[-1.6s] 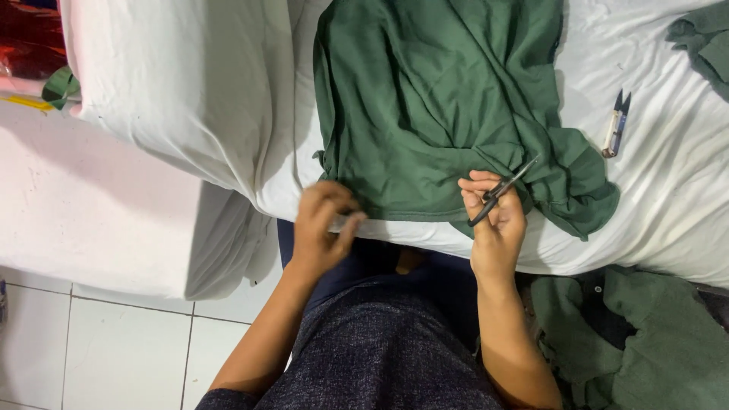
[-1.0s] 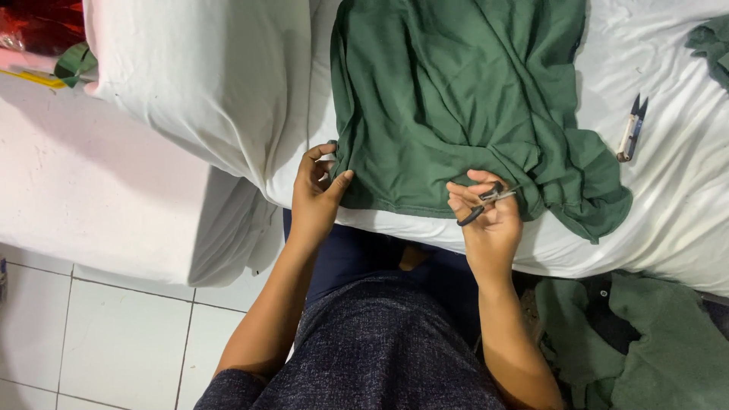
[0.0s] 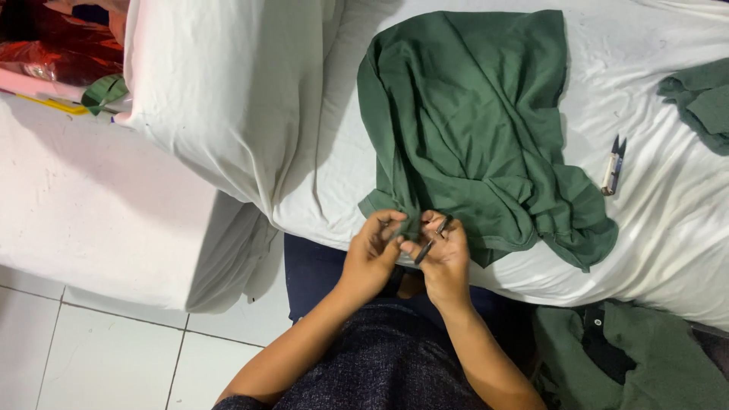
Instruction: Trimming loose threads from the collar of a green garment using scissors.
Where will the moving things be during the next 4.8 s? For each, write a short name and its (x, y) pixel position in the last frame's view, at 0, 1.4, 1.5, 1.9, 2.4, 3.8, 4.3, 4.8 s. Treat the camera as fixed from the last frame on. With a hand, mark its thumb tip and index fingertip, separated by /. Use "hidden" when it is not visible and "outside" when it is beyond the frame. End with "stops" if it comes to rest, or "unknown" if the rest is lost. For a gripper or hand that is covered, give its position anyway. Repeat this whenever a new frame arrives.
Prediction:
green shirt with hang tag: (473, 137) (481, 143) (482, 141) (496, 143) (464, 100) (417, 134) (430, 132) (427, 135)
black-handled scissors: (433, 239) (478, 253) (511, 257) (564, 249) (513, 140) (704, 267) outside outside
left hand: (406, 241)/(404, 217) (416, 244)/(427, 234) (396, 212)/(404, 194) (422, 134)/(452, 115) (363, 38)/(384, 37) (434, 221)/(432, 230) (415, 181)/(422, 157) (408, 156)/(404, 152)
right hand: (402, 242)/(430, 228) (450, 239)/(480, 240) (478, 248)/(508, 248) (546, 243)/(585, 244) (495, 137)/(522, 134) (644, 239)/(686, 253) outside (712, 255)/outside

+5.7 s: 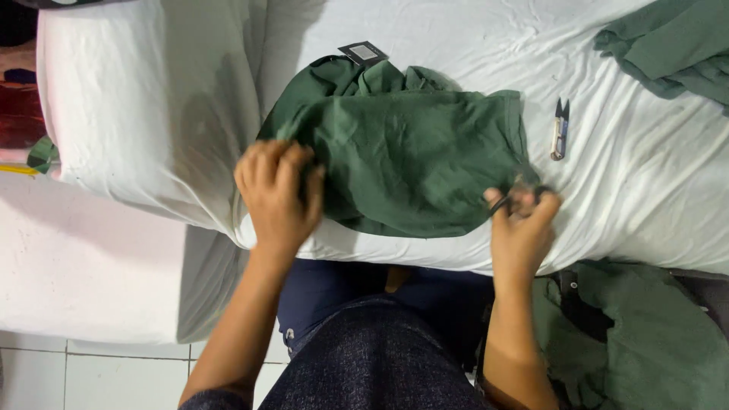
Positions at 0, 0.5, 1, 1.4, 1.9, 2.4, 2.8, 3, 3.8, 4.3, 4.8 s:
black-handled scissors: (516, 196) (591, 212) (536, 186) (460, 162) (486, 164) (500, 210) (525, 207) (482, 223) (483, 249) (515, 229) (456, 218)
left hand: (319, 165)/(309, 153) (283, 177)/(283, 180) (343, 174)/(355, 169) (374, 191)/(379, 173) (373, 193)/(379, 173) (375, 199)/(378, 181) (367, 198)/(372, 180) (367, 196)/(372, 179) (334, 195)/(344, 183) (282, 171)/(258, 149) (404, 253)/(410, 259)
right hand: (486, 188)/(531, 191) (544, 192)/(588, 198) (500, 168)/(520, 173) (446, 162)/(467, 158) (460, 165)/(487, 161) (470, 203)/(500, 195) (496, 192)/(524, 198) (470, 220)/(478, 215) (463, 253)/(477, 245) (480, 220)/(501, 222) (427, 215)/(452, 206)

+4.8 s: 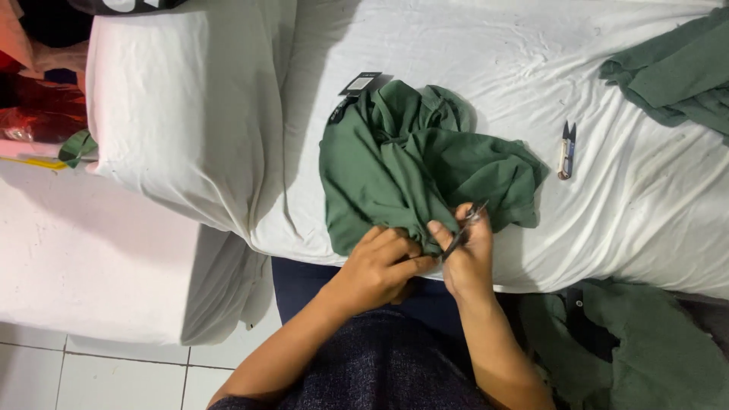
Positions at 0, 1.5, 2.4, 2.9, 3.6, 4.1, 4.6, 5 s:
green shirt with hang tag: (410, 169) (426, 173) (401, 170) (419, 153) (424, 156) (420, 163) (416, 163) (411, 162)
black-handled scissors: (465, 229) (471, 181) (562, 243) (451, 245) (457, 232) (539, 209) (521, 205) (503, 218)
left hand: (416, 257)/(421, 264) (367, 133)/(361, 126) (311, 240)/(307, 222) (389, 252)/(383, 239) (346, 185)/(350, 165) (320, 199)/(319, 195) (337, 220)/(327, 221) (337, 227)/(331, 235)
right hand: (437, 225)/(462, 217) (462, 187)/(486, 171) (546, 252)/(565, 242) (414, 239)/(437, 236) (433, 231)/(455, 225) (490, 208)/(522, 198) (476, 210)/(504, 203) (467, 219)/(495, 213)

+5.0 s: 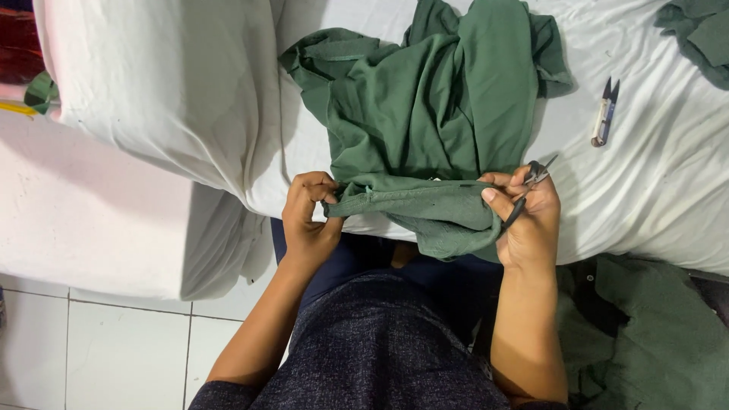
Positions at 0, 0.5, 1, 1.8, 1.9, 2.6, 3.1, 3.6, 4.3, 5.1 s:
black-handled scissors: (526, 189) (502, 183) (406, 233) (473, 220) (473, 218) (454, 201) (452, 225) (431, 233) (435, 236) (465, 209)
left hand: (341, 192)/(334, 202) (387, 213)/(382, 203) (406, 216)/(394, 206) (400, 214)/(396, 197) (401, 214)/(396, 196) (406, 211)/(386, 199) (396, 200)/(366, 183) (394, 203)/(364, 195) (394, 210)/(367, 206) (391, 196)/(363, 181)
right hand: (486, 188)/(518, 182) (475, 184)/(504, 173) (389, 219)/(413, 218) (424, 226)/(456, 176) (427, 231)/(463, 177) (418, 210)/(433, 203) (438, 242)/(467, 233) (434, 252)/(461, 245) (445, 255)/(467, 261) (440, 223)/(455, 226)

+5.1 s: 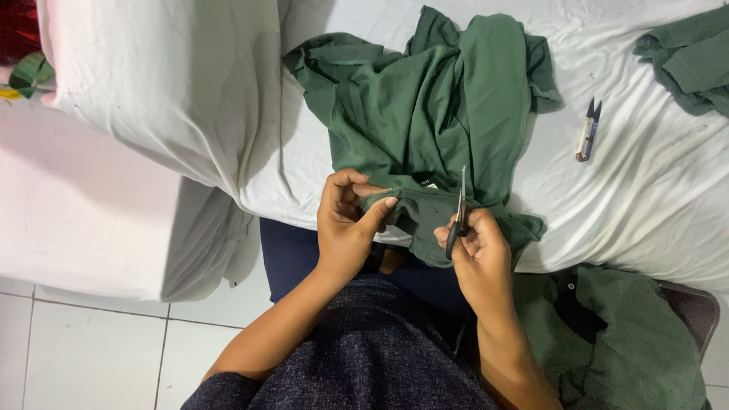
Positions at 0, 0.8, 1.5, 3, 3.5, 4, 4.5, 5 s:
black-handled scissors: (460, 214) (502, 161) (505, 154) (507, 174) (498, 170) (492, 169) (453, 226) (577, 180)
left hand: (390, 198)/(363, 182) (372, 231)/(393, 203) (469, 213)/(475, 175) (348, 128)/(337, 129) (420, 200)/(417, 198) (383, 167)/(386, 166) (391, 162)/(395, 130) (368, 157)/(366, 147)
right hand: (436, 227)/(450, 231) (478, 171)/(479, 160) (485, 164)/(479, 169) (472, 175)/(495, 168) (455, 179)/(484, 167) (465, 185)/(493, 177) (432, 221)/(463, 220) (539, 163)/(571, 172)

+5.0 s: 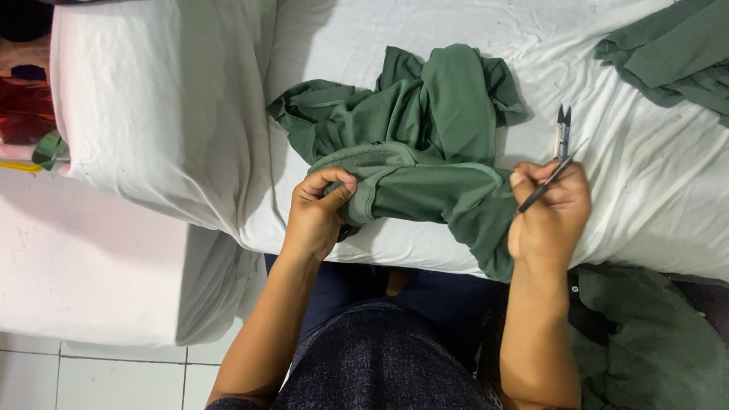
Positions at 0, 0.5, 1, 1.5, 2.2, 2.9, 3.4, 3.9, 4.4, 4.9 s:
black-handled scissors: (547, 183) (501, 192) (499, 205) (473, 228) (511, 231) (419, 237) (491, 220) (540, 192) (532, 189) (518, 190)
left hand: (351, 184)/(348, 176) (362, 187)/(354, 155) (348, 188)/(354, 158) (415, 242)/(439, 198) (311, 186)/(314, 181) (310, 193)/(303, 180) (305, 196)/(309, 191) (301, 179)/(317, 183) (306, 167)/(317, 159) (311, 177)/(300, 160)
right hand: (509, 171)/(539, 177) (467, 182)/(491, 183) (468, 198)/(491, 194) (447, 219)/(472, 217) (484, 220)/(507, 222) (399, 237)/(425, 231) (460, 214)/(482, 213) (505, 188)/(524, 192) (501, 184)/(517, 188) (485, 184)/(500, 186)

